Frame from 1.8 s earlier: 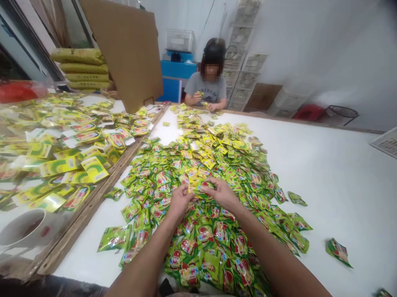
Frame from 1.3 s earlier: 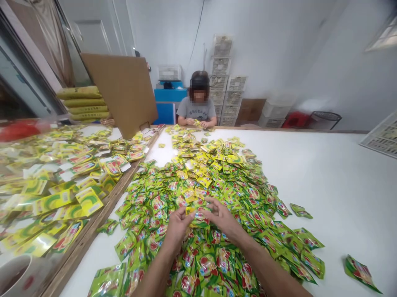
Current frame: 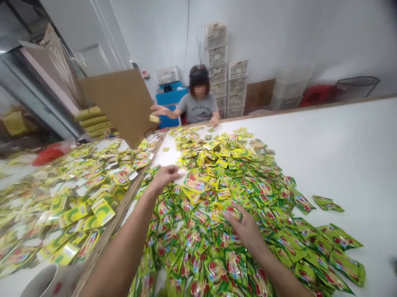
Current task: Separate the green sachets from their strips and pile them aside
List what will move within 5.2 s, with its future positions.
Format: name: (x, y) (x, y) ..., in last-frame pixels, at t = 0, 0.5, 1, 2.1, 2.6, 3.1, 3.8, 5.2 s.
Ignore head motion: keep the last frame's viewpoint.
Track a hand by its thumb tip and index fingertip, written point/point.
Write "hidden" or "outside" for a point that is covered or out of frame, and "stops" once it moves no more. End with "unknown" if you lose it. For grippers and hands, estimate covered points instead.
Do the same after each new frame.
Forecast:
yellow carton with white flap: (192, 182) (189, 212) (196, 223) (192, 243) (192, 245) (106, 169) hidden hidden
yellow carton with white flap: (191, 195) (192, 196) (192, 196) (192, 196) (192, 196) (196, 194) (192, 217) (188, 229)
green sachet: (232, 212) (230, 205) (216, 199) (200, 218) hidden hidden hidden hidden
left hand: (185, 174)/(181, 174) (190, 205)/(179, 214) (198, 226)/(197, 219) (194, 229)/(195, 227) (193, 229)/(195, 226) (135, 176)/(111, 170) (200, 226)/(200, 214) (197, 225)/(195, 210)
right hand: (224, 210)/(226, 205) (220, 208)/(226, 198) (210, 203)/(212, 195) (201, 221)/(202, 215) (194, 238)/(197, 238) (216, 207)/(202, 194) (207, 198)/(202, 195) (224, 184)/(226, 181)

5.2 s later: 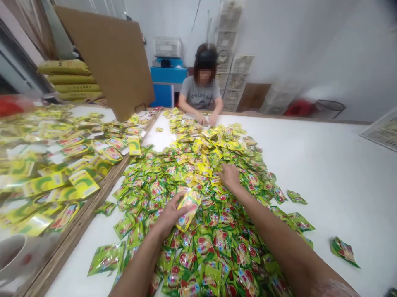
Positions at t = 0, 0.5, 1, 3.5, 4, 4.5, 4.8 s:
yellow carton with white flap: hidden hidden hidden hidden hidden (227, 136) (192, 163)
green sachet: (219, 171) (199, 192) hidden hidden hidden hidden hidden
left hand: (194, 205)/(190, 192) (196, 211)/(196, 202) (194, 205)/(193, 198) (144, 135)/(135, 135) (199, 153)/(193, 147) (197, 158)/(193, 158) (190, 167)/(196, 173)
right hand: (218, 171)/(220, 169) (195, 195)/(210, 195) (196, 194)/(196, 197) unknown

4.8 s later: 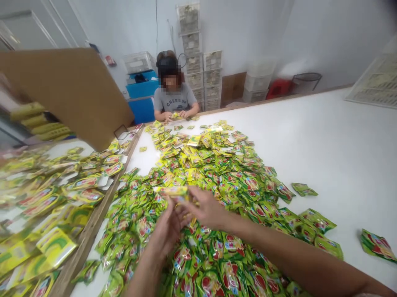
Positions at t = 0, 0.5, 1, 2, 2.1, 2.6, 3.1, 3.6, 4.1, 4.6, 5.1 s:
yellow carton with white flap: (173, 192) (161, 227) (171, 263) (166, 272) (164, 273) (163, 273) (164, 278) (156, 263) (158, 272) (161, 274) (162, 272)
green sachet: hidden hidden (202, 224) (181, 237) (183, 238) (179, 248) (180, 246) hidden hidden hidden hidden
yellow sachet: hidden hidden hidden hidden hidden hidden hidden (188, 215) (172, 236) stops
left hand: (172, 197)/(184, 199) (162, 236)/(162, 224) (167, 271)/(169, 258) (161, 270)/(166, 257) (159, 271)/(165, 259) (158, 269)/(164, 259) (156, 274)/(163, 262) (152, 261)/(155, 253) (154, 268)/(159, 258) (159, 266)/(162, 253) (156, 266)/(160, 249)
right hand: (185, 201)/(183, 199) (199, 194)/(197, 194) (201, 214)/(206, 222) (179, 245)/(193, 236) (180, 247)/(194, 235) (177, 257)/(190, 247) (179, 249)/(187, 247) (185, 219)/(187, 208) (170, 245)/(185, 240) (165, 245)/(179, 236) (169, 242)/(176, 233)

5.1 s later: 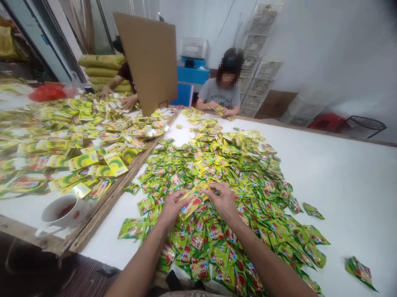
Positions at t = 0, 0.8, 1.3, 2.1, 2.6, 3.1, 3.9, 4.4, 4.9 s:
yellow carton with white flap: hidden hidden hidden hidden (196, 141) (186, 175) (175, 185) (183, 196) (192, 204)
yellow-green sachet: hidden hidden hidden hidden hidden hidden (199, 169) (200, 184) (203, 189)
left hand: (191, 197)/(191, 192) (191, 200)/(192, 195) (199, 202)/(199, 200) (186, 168)/(180, 166) (186, 167)/(173, 154) (184, 176)/(178, 171) (174, 185)/(170, 184) (179, 197)/(178, 191) (188, 200)/(186, 196)
right hand: (203, 188)/(205, 188) (199, 198)/(201, 197) (195, 202)/(196, 200) (211, 143)/(206, 134) (202, 145)/(197, 142) (201, 166)/(204, 155) (193, 169)/(202, 172) (202, 177)/(214, 181) (205, 188)/(219, 192)

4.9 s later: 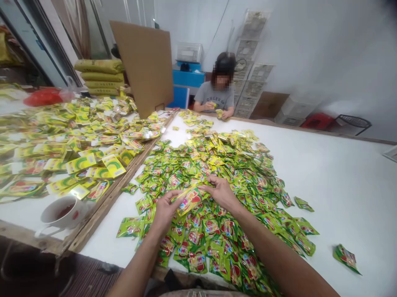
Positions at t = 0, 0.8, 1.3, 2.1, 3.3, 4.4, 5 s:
yellow carton with white flap: (189, 200) (191, 199) (118, 128) hidden hidden hidden hidden
yellow carton with white flap: hidden hidden hidden (223, 143) (170, 191) (168, 223) (177, 226)
left hand: (184, 196)/(183, 193) (191, 192)/(187, 186) (126, 129)/(93, 130) (192, 169)/(189, 173) (170, 197)/(167, 190) (169, 215)/(166, 213) (179, 218)/(175, 218)
right hand: (201, 185)/(214, 189) (192, 197)/(192, 195) (204, 162)/(204, 156) (224, 143)/(225, 137) (191, 197)/(197, 203) (203, 206)/(204, 202) (214, 199)/(214, 203)

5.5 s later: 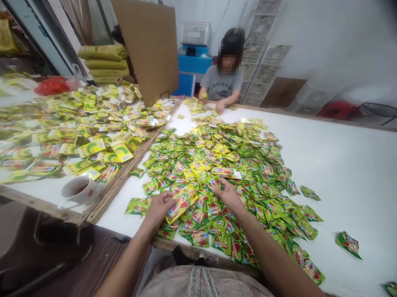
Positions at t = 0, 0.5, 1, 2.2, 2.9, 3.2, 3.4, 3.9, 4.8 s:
yellow carton with white flap: (181, 204) (185, 208) (190, 208) (119, 112) hidden hidden hidden hidden hidden
yellow carton with white flap: (226, 173) (226, 173) (226, 173) (224, 174) (187, 191) (182, 193) (183, 198) (184, 199) (176, 193)
green sachet: (214, 185) (202, 193) hidden hidden hidden hidden hidden hidden hidden
green sachet: hidden hidden hidden hidden hidden (210, 177) (203, 184) (201, 190) hidden
left hand: (181, 198)/(178, 199) (189, 202)/(186, 199) (194, 202)/(192, 199) (139, 121)/(111, 111) (188, 191)/(186, 189) (181, 193)/(180, 190) (184, 195)/(185, 191) (182, 196)/(183, 194) (176, 188)/(176, 186)
right hand: (209, 186)/(213, 180) (200, 197)/(199, 192) (202, 203)/(202, 196) (227, 179)/(227, 170) (207, 181)/(210, 171) (203, 180)/(204, 176) (199, 187)/(200, 179) (197, 190)/(198, 188) (209, 169)/(208, 171)

